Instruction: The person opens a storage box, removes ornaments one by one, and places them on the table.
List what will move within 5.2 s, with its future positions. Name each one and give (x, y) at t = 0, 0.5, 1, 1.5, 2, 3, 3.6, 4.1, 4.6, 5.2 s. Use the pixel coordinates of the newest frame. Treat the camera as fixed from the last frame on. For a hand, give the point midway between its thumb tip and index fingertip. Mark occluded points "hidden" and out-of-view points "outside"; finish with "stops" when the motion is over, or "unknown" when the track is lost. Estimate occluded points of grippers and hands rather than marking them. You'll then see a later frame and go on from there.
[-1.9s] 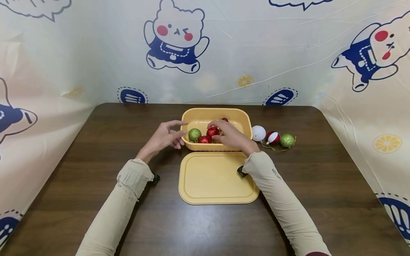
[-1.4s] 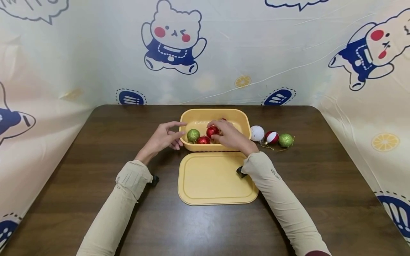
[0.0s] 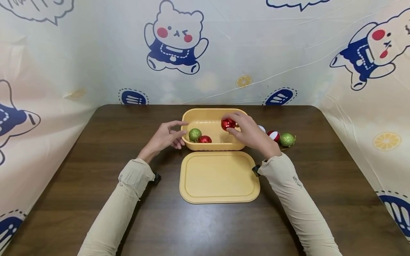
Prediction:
shiny red ornament ball: (227, 124) (236, 126) (250, 126) (261, 131) (268, 131) (264, 146) stops
right hand: (219, 125) (227, 126) (242, 127) (252, 131) (260, 133) (255, 146) (257, 145) (249, 143) (230, 135) (203, 133)

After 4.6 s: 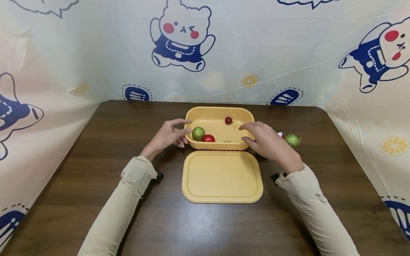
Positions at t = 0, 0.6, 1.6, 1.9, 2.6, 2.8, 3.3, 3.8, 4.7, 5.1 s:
shiny red ornament ball: (208, 139) (208, 139) (209, 139) (210, 139) (212, 136) (212, 135) (215, 131) (216, 127) (230, 126) (244, 128)
right hand: (235, 135) (207, 133) (203, 137) (204, 137) (205, 132) (206, 132) (208, 128) (210, 124) (224, 123) (239, 125)

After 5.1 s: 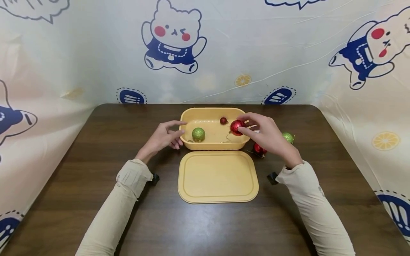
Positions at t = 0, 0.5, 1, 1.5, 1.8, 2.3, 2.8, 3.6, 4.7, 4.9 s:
shiny red ornament ball: (237, 127) (258, 130) (274, 131) (282, 137) (278, 143) (273, 146) stops
right hand: (232, 125) (253, 128) (270, 129) (277, 133) (272, 141) (268, 145) (268, 143) (270, 141) (226, 124) (217, 124)

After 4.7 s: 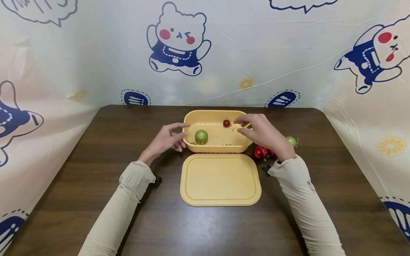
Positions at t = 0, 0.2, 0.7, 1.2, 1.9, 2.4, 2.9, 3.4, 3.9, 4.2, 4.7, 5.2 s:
green glitter ornament ball: (201, 137) (201, 137) (201, 137) (201, 137) (201, 136) (202, 137) (202, 137) (202, 136) (203, 136) (203, 137) (206, 133) (211, 132)
right hand: (230, 127) (221, 126) (208, 128) (198, 131) (193, 135) (194, 136) (195, 136) (195, 136) (195, 136) (195, 136) (197, 132) (203, 132)

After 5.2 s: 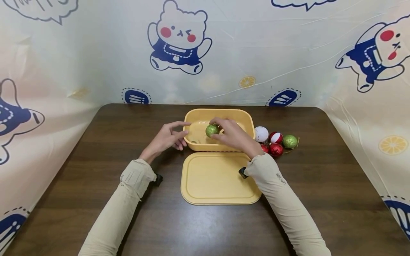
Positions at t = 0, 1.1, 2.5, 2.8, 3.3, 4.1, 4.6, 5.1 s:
green glitter ornament ball: (212, 131) (235, 127) (274, 128) (282, 131) (292, 141) (291, 152) stops
right hand: (203, 131) (227, 127) (266, 129) (275, 131) (285, 140) (282, 152) (282, 150) (286, 147)

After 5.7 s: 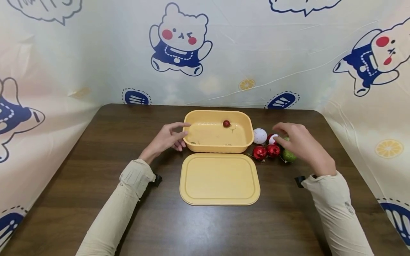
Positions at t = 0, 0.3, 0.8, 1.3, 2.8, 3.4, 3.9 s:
right hand: (268, 135) (255, 130) (240, 125) (227, 122) (220, 131) stops

